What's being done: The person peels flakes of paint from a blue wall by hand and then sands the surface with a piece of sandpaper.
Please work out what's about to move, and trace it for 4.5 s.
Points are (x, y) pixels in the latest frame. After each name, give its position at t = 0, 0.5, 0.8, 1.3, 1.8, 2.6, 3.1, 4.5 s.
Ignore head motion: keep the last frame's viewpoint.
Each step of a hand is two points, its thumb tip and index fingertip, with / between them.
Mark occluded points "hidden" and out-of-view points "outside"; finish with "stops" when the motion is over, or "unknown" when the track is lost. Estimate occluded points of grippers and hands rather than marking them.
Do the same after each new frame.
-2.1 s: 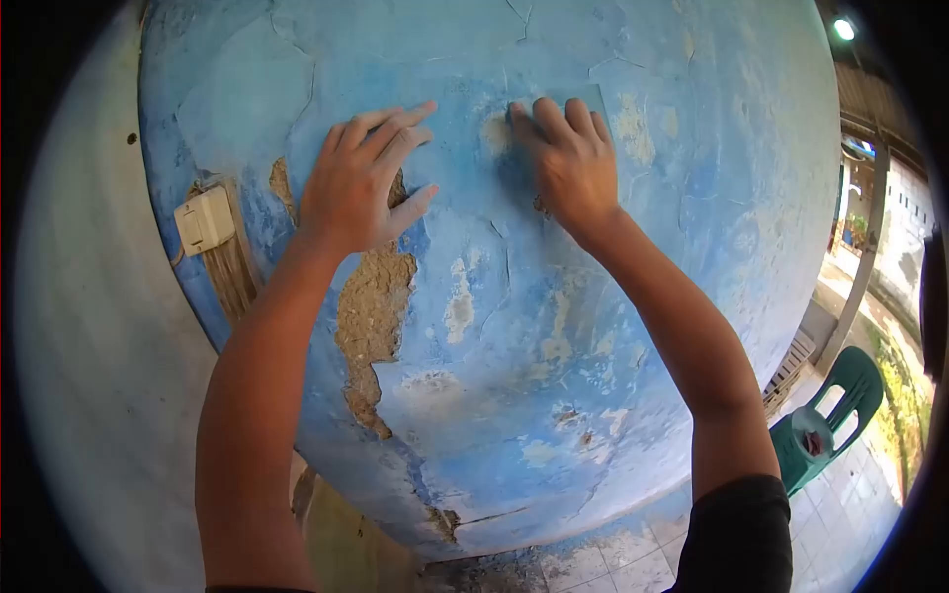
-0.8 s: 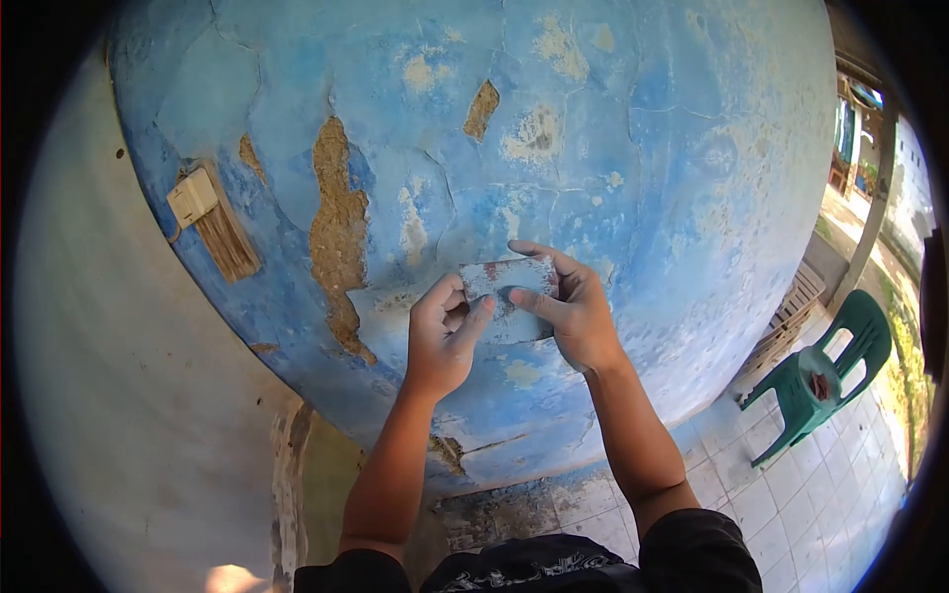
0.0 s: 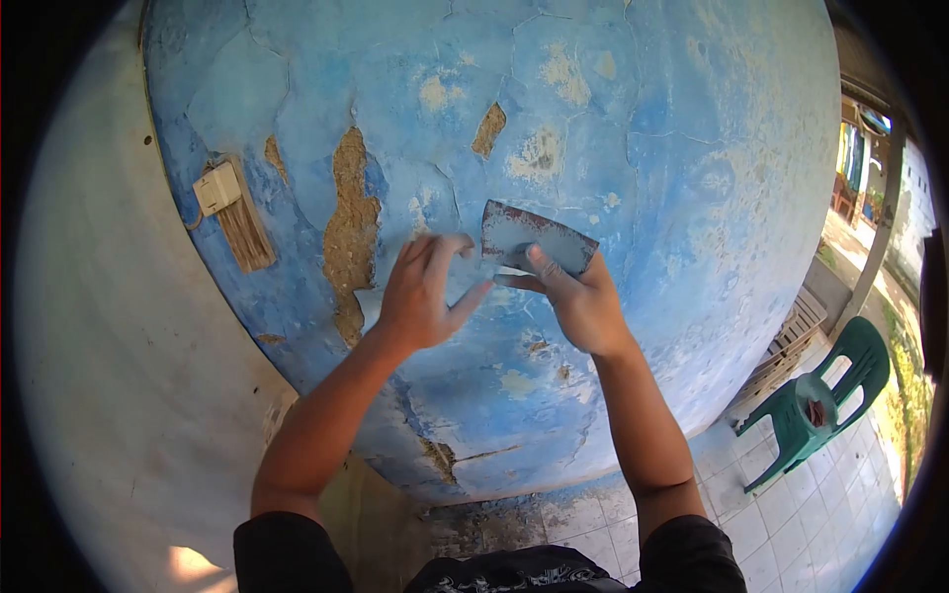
light blue sandpaper sheet: (537, 245) (457, 126) (459, 89) (447, 104) (431, 111) (451, 102) (471, 60) (397, 167)
left hand: (477, 282)/(469, 248) (404, 183)/(423, 143) (427, 162)/(428, 126) (435, 174)/(430, 135) (434, 174)/(430, 138) (450, 204)/(443, 163) (448, 220)/(442, 181) (430, 237)/(434, 201)
right hand: (529, 245)/(507, 233) (460, 146)/(441, 110) (473, 109)/(451, 69) (469, 107)/(447, 81) (451, 115)/(431, 90) (474, 107)/(452, 78) (479, 89)/(458, 55) (422, 149)/(394, 129)

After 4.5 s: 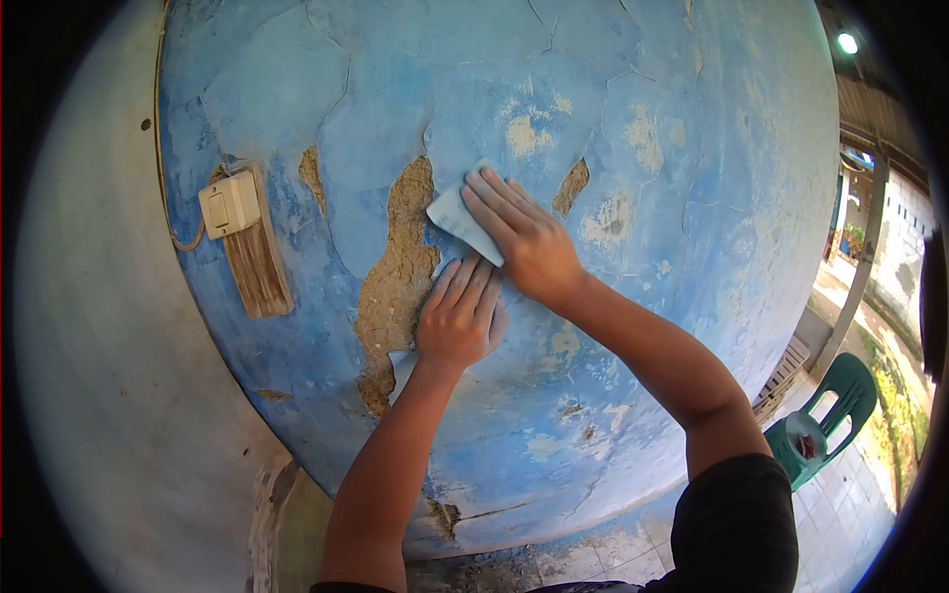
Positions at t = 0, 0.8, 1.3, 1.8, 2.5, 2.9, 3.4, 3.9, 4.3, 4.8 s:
light blue sandpaper sheet: (469, 215) (482, 178) (476, 139) (475, 154) (495, 178) (503, 184) (498, 157) (497, 157) (501, 199) (498, 193)
left hand: (489, 298)/(498, 259) (448, 234)/(450, 184) (472, 186)/(479, 145) (472, 184)/(470, 149) (475, 199)/(484, 162) (485, 203)/(492, 167) (473, 171)/(486, 129) (485, 191)/(489, 149) (493, 225)/(493, 183) (481, 209)/(486, 171)
right hand: (499, 198)/(472, 169) (508, 184)/(489, 148) (495, 170)/(484, 131) (499, 172)/(478, 132) (521, 191)/(504, 157) (529, 197)/(512, 163) (523, 170)/(504, 134) (523, 181)/(506, 140) (519, 215)/(508, 177) (519, 207)/(504, 176)

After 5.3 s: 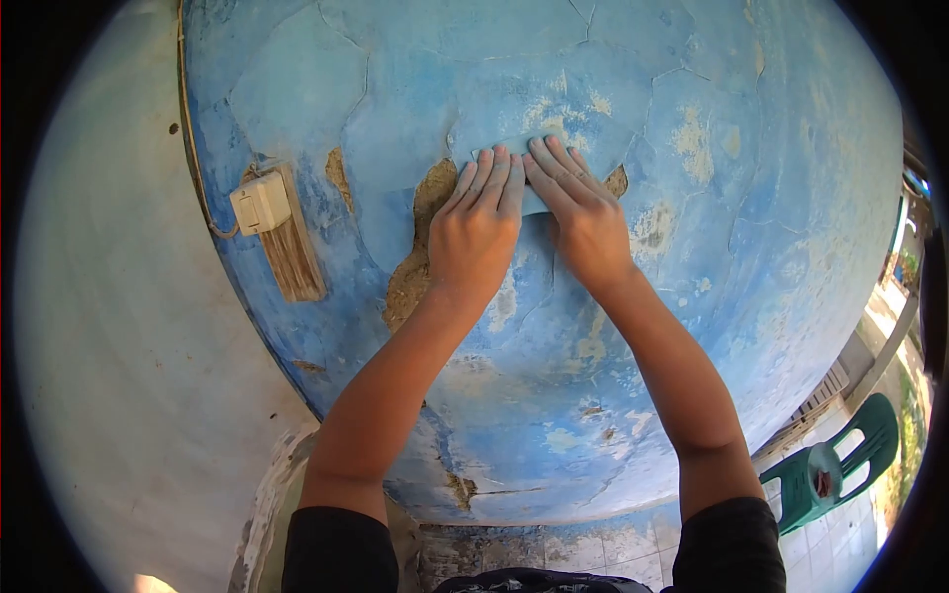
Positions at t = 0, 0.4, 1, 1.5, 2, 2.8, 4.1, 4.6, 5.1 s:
light blue sandpaper sheet: (522, 178) (528, 196) (529, 139) (530, 133) (534, 128) (538, 183) (543, 118) (505, 108) (517, 82)
left hand: (498, 190)/(512, 154) (504, 214)/(516, 178) (502, 155)/(518, 119) (507, 147)/(523, 113) (513, 144)/(524, 108) (516, 200)/(521, 166) (516, 132)/(529, 93) (473, 125)/(499, 87) (484, 103)/(509, 68)
right hand: (552, 188)/(529, 157) (561, 213)/(535, 183) (563, 149)/(535, 116) (561, 146)/(536, 115) (562, 136)/(537, 98) (560, 205)/(545, 169) (566, 126)/(550, 88) (526, 125)/(515, 86) (538, 101)/(525, 65)

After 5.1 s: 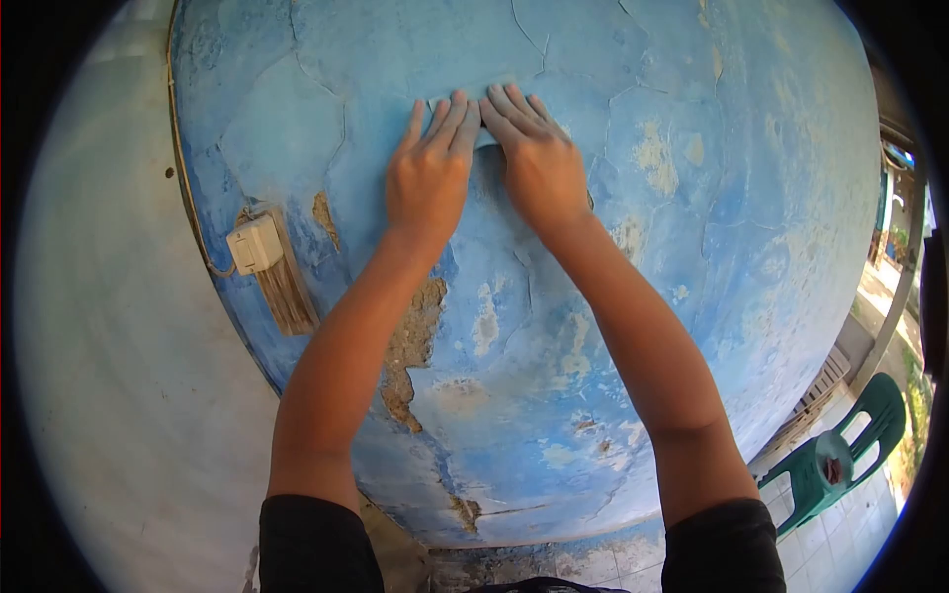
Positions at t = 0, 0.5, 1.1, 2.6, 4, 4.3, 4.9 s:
light blue sandpaper sheet: (480, 119) (513, 127) (533, 111) (570, 125) (572, 163) (575, 102) (532, 287)
left hand: (451, 142)/(472, 106) (484, 142)/(506, 107) (502, 135)/(528, 102) (546, 140)/(560, 110) (547, 181)/(564, 149) (553, 126)/(568, 94) (536, 316)/(526, 294)
right hand: (500, 135)/(486, 102) (537, 138)/(520, 104) (561, 140)/(543, 104) (594, 135)/(570, 105) (597, 176)/(576, 148) (600, 125)/(577, 96) (550, 284)/(530, 291)

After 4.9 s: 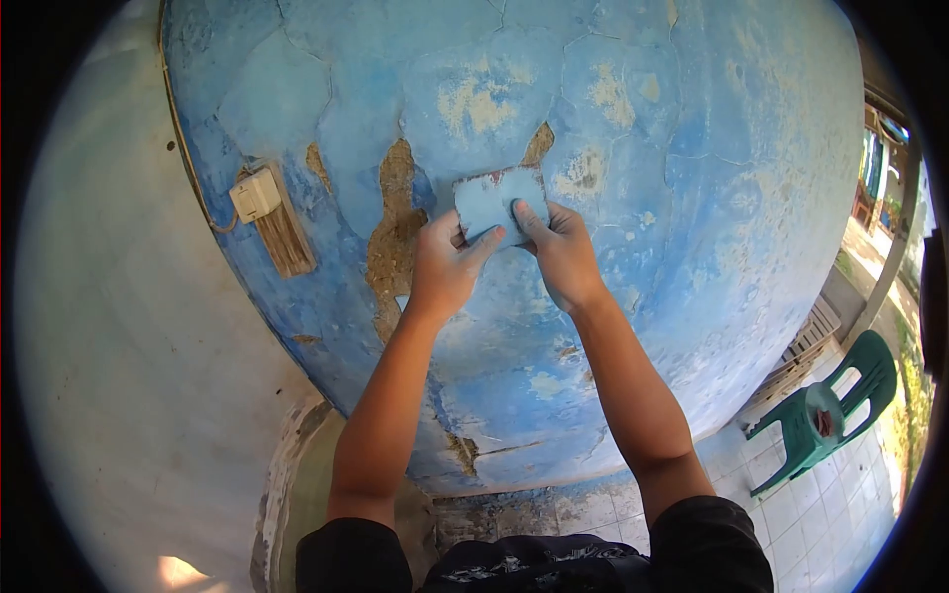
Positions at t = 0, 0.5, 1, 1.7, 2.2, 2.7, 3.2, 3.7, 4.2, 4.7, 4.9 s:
light blue sandpaper sheet: (500, 206) (504, 191) (509, 103) (502, 110) (500, 126) (512, 129) (518, 130) (511, 118) (478, 125) (494, 107) (472, 119)
left hand: (504, 230)/(496, 214) (474, 205)/(490, 186) (491, 130)/(497, 100) (481, 121)/(489, 93) (483, 138)/(493, 104) (495, 143)/(503, 108) (505, 148)/(511, 113) (487, 124)/(504, 93) (445, 87)/(457, 33) (440, 133)/(476, 81) (439, 124)/(469, 71)
right hand: (514, 202)/(499, 211) (521, 198)/(511, 178) (525, 117)/(516, 88) (520, 116)/(505, 85) (517, 137)/(505, 102) (528, 134)/(517, 104) (537, 137)/(523, 105) (529, 130)/(518, 96) (493, 144)/(500, 103) (517, 132)/(505, 93) (495, 144)/(482, 108)

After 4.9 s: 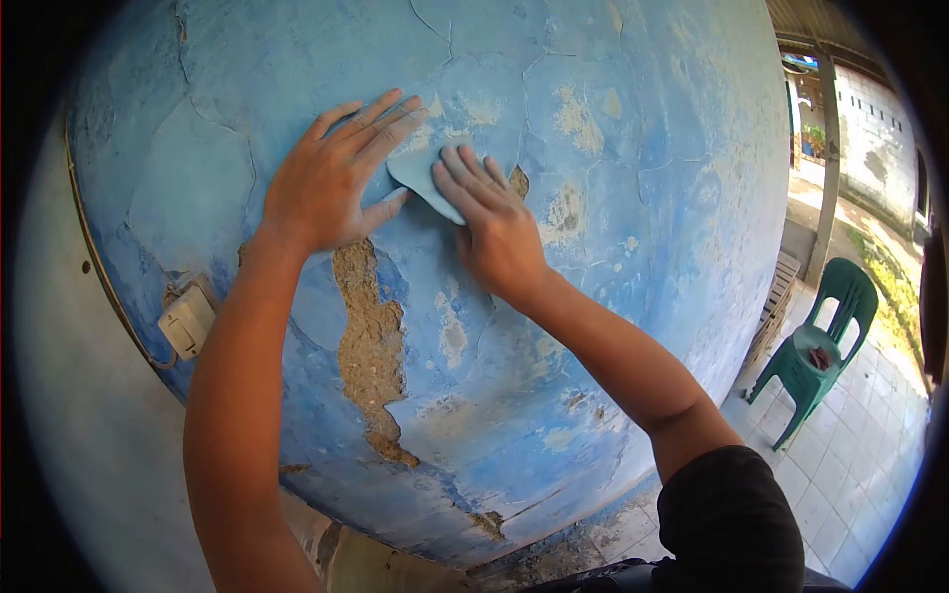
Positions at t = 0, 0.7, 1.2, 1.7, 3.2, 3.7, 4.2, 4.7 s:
light blue sandpaper sheet: (433, 178) (451, 156) (461, 151) (478, 94) (421, 204) (443, 171) (495, 129) (465, 117)
left hand: (393, 192)/(424, 118) (388, 193)/(400, 134) (370, 185)/(391, 139) (351, 171)/(357, 132) (372, 226)/(364, 194) (382, 253)/(372, 221) (393, 262)/(384, 216) (392, 262)/(384, 223)
right hand: (464, 204)/(444, 162) (482, 181)/(456, 145) (498, 167)/(470, 139) (504, 122)/(485, 91) (450, 215)/(420, 182) (486, 185)/(446, 158) (519, 171)/(489, 136) (490, 152)/(475, 110)

